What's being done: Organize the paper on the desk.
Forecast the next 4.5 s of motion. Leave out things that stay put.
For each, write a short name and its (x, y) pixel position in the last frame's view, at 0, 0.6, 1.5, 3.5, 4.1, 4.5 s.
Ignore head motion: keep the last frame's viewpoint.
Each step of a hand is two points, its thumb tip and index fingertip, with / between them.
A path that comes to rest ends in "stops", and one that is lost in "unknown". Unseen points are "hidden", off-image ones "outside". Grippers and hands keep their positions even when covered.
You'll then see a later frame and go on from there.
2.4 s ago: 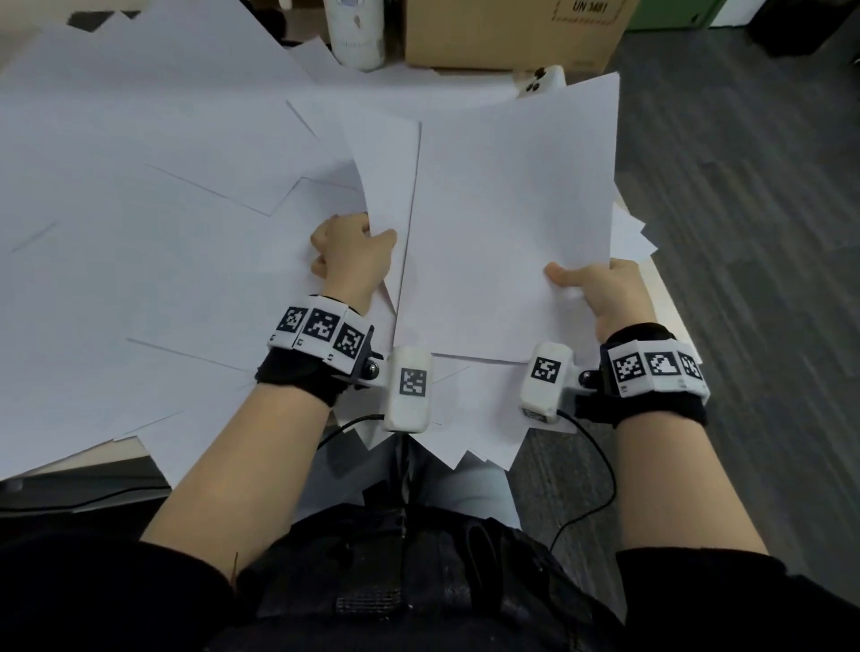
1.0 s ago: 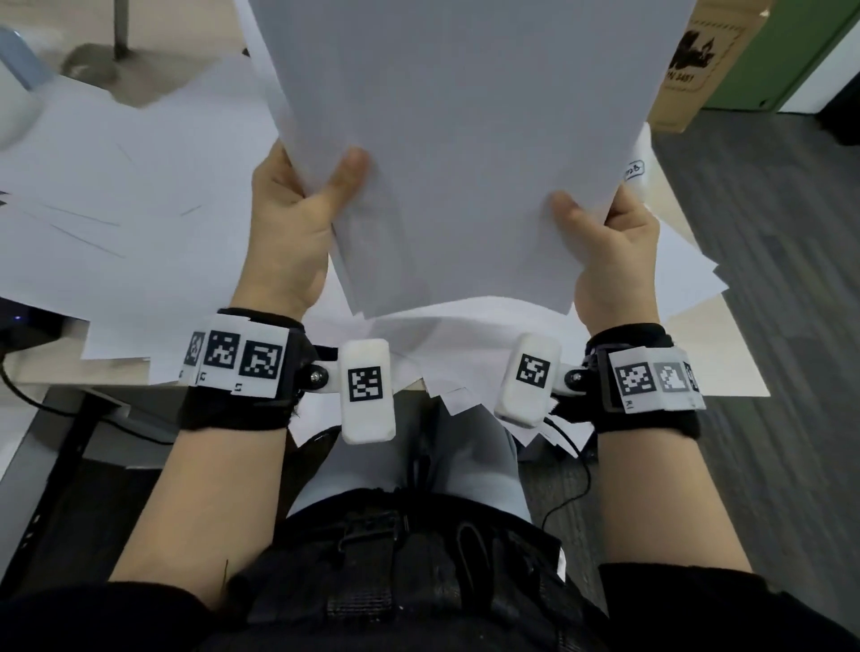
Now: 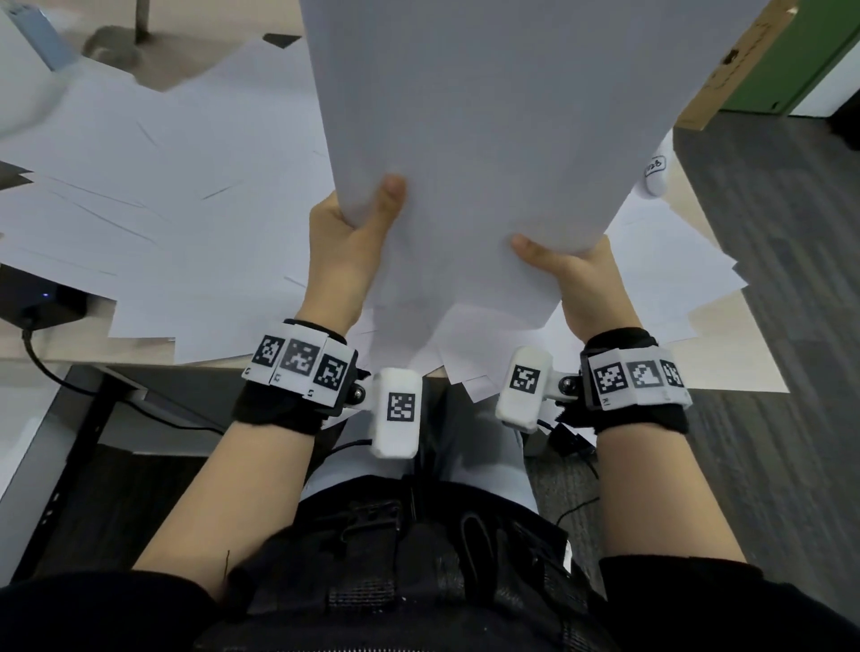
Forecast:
stack of white paper: (490, 141) (564, 238) (532, 261) (420, 231) (350, 241) (342, 233)
left hand: (395, 170)/(402, 192) (422, 269)/(393, 259) (429, 271)/(400, 234) (201, 278)/(161, 258) (248, 289)/(247, 269) (262, 262)/(246, 256)
right hand: (513, 242)/(519, 216) (605, 270)/(613, 273) (581, 292)/(589, 288) (470, 247)/(485, 246) (409, 252)/(428, 249) (398, 248)/(421, 243)

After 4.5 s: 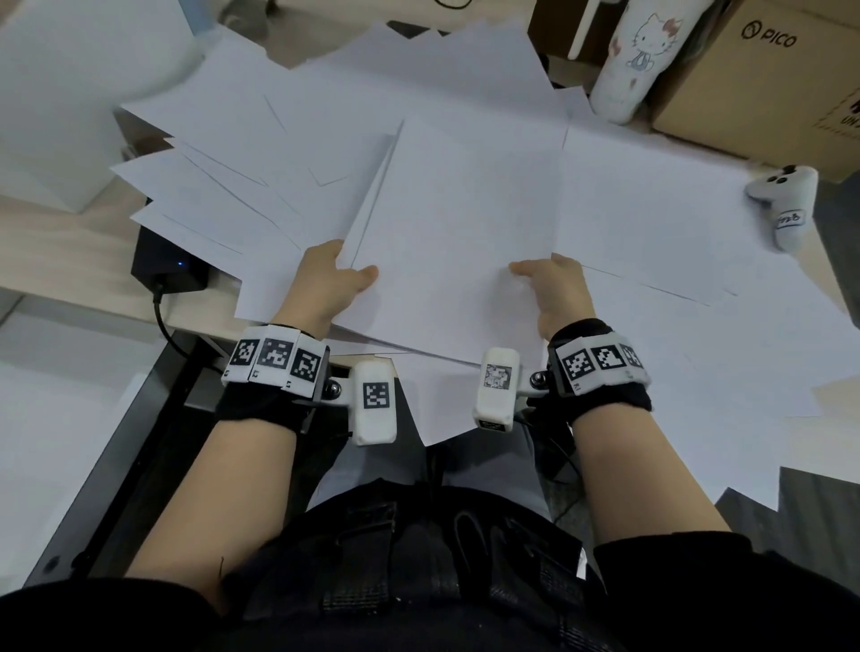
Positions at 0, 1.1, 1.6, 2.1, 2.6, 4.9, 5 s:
stack of white paper: (460, 245) (518, 129) (531, 125) (530, 138) (504, 137) (469, 211) (471, 215)
white paper sheet: hidden hidden hidden hidden hidden (260, 46) (294, 43)
left hand: (378, 262)/(358, 251) (386, 127)/(377, 156) (386, 124)/(405, 151) (398, 147)/(413, 143) (384, 198)/(391, 194) (321, 61)/(312, 55) (351, 60)/(344, 48)
right hand: (517, 270)/(534, 266) (573, 187)/(575, 174) (554, 212)/(564, 185) (544, 223)/(559, 198) (528, 223)/(534, 219) (499, 267)/(508, 262) (493, 267)/(505, 269)

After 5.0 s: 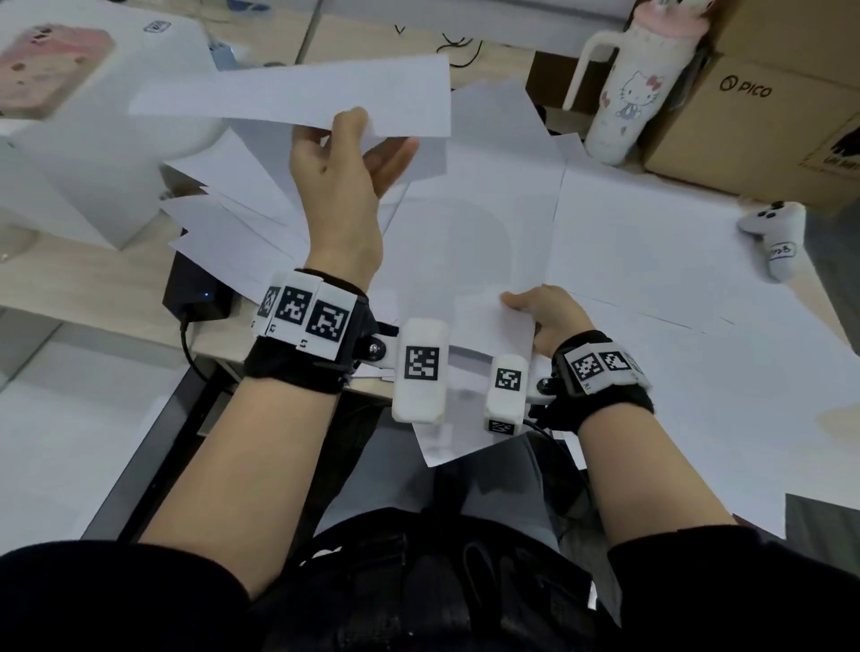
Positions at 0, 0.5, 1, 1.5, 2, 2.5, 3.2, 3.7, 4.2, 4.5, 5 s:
stack of white paper: (473, 249) (481, 270) (458, 252) (478, 165) (532, 169) (566, 181) (584, 172) (586, 183) (577, 209) (597, 214) (654, 254)
white paper sheet: (316, 108) (436, 233) (437, 253) (479, 166) hidden hidden hidden hidden hidden hidden hidden
left hand: (364, 120)/(358, 110) (426, 284)/(425, 282) (432, 310)/(422, 343) (358, 204)/(323, 191) (426, 245)/(413, 201) (480, 137)/(470, 124) (498, 143)/(466, 133) (497, 188)/(485, 172) (496, 271)/(478, 239) (520, 297)/(508, 259) (579, 274)/(586, 279)
right hand: (494, 296)/(506, 299) (541, 244)/(487, 269) (492, 292)/(491, 262) (532, 246)/(535, 214) (565, 257)/(569, 240) (629, 213)/(636, 208) (627, 233)/(640, 211) (595, 268)/(613, 241) (584, 304)/(600, 283) (617, 307)/(637, 294) (676, 328)/(694, 316)

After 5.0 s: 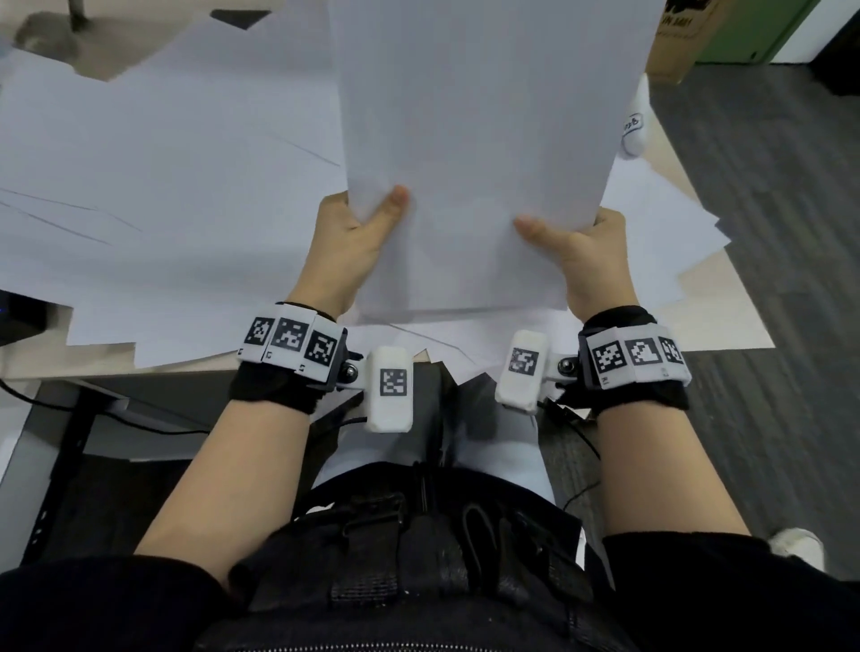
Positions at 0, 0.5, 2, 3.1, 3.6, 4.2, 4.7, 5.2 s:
stack of white paper: (477, 148) (579, 216) (621, 264) stops
stack of white paper: hidden hidden hidden (334, 302) (325, 270) (216, 221) (192, 214) (273, 240)
left hand: (403, 187)/(412, 191) (535, 236)/(534, 236) (533, 273)/(536, 275) (291, 283)/(286, 268) (316, 215)/(324, 251) (165, 255)/(168, 232) (74, 198)/(84, 204) (161, 276)/(107, 277)
right hand: (515, 222)/(528, 204) (681, 296)/(679, 290) (692, 290)/(678, 271) (345, 322)/(375, 246) (341, 242)/(336, 249) (229, 242)/(224, 219) (258, 214)/(323, 160) (333, 213)/(334, 215)

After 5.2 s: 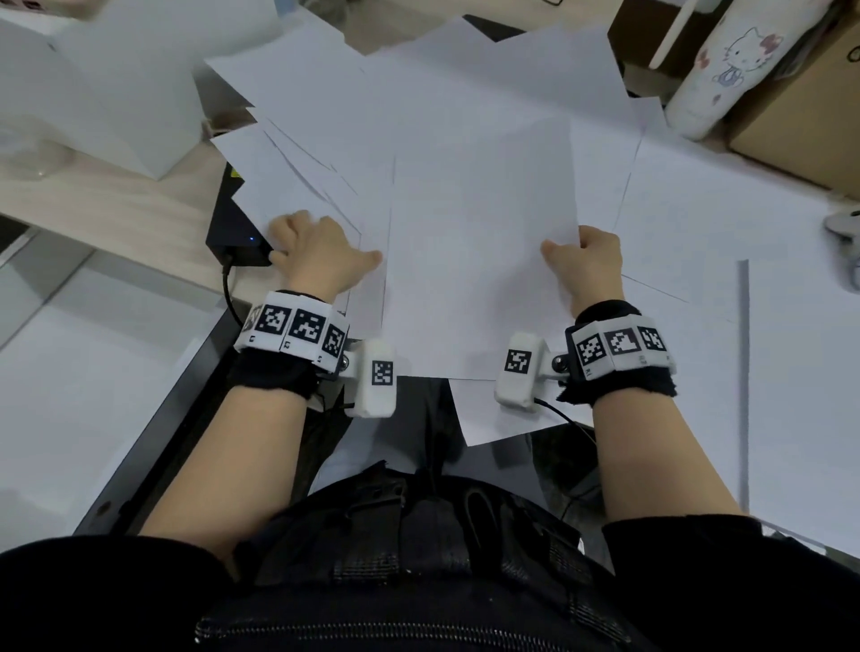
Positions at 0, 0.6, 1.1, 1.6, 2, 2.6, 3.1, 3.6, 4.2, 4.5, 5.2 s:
stack of white paper: (481, 253) (483, 258) (468, 195) (463, 225) (459, 216) (485, 205) (483, 151) (482, 76) (500, 66) (472, 98) (515, 170)
left hand: (377, 251)/(328, 233) (394, 233)/(377, 222) (366, 186)/(383, 169) (347, 226)/(324, 188) (329, 238)/(314, 212) (326, 192)/(338, 188) (357, 127)/(373, 131) (381, 70)/(378, 45) (387, 38)/(363, 13) (384, 98)/(386, 90) (378, 200)/(363, 185)
right hand: (546, 248)/(555, 253) (546, 266)/(547, 268) (538, 230)/(544, 229) (526, 231)/(523, 228) (527, 240)/(536, 241) (552, 249)/(549, 249) (553, 201)/(546, 192) (580, 138)/(585, 118) (566, 137)/(568, 109) (525, 171)/(530, 147) (569, 231)/(561, 223)

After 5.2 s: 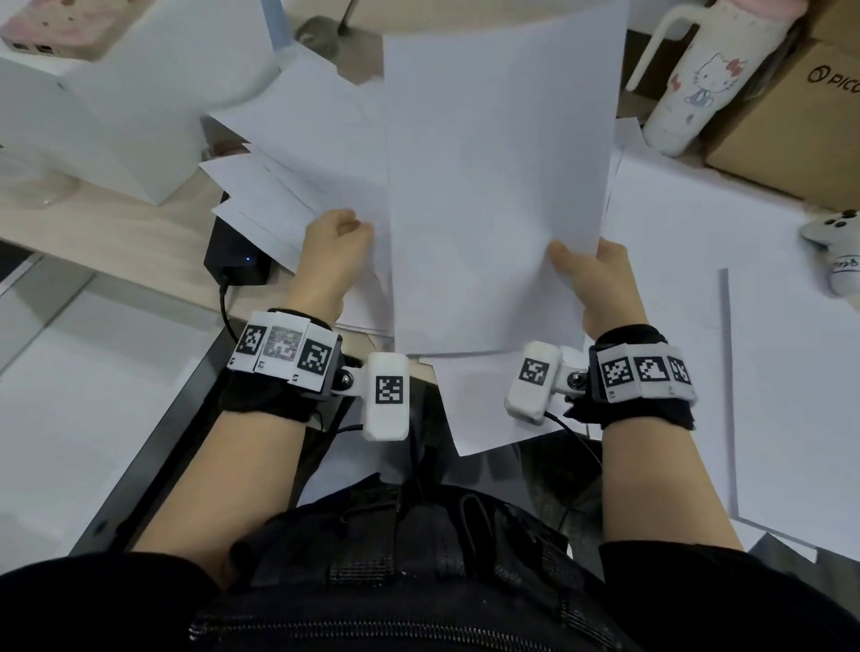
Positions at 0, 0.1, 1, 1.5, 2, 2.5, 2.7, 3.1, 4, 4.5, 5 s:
stack of white paper: (497, 188) (500, 217) (499, 236) (504, 228) (496, 235) (489, 269) (509, 229) (468, 165) (505, 133) (521, 147) (532, 219)
bunch of white paper sheets: (356, 202) (356, 202) (408, 166) (371, 131) (317, 131) (383, 81) (415, 112) (438, 124) (518, 133) (532, 148) (537, 221)
left hand: (368, 220)/(354, 205) (374, 245)/(344, 223) (407, 210)/(399, 217) (339, 156)/(352, 162) (302, 173)/(293, 146) (318, 109)/(309, 75) (343, 159)/(340, 144) (354, 169)/(351, 154) (407, 127)/(384, 111) (376, 145)/(401, 167) (385, 239)/(389, 234)
right hand: (551, 244)/(543, 236) (551, 265)/(546, 259) (544, 268)/(554, 268) (551, 266)/(553, 262) (551, 273)/(563, 269) (529, 268)/(528, 258) (529, 247)/(521, 240) (575, 180)/(538, 207) (561, 200)/(561, 186) (535, 237)/(545, 215) (563, 274)/(574, 272)

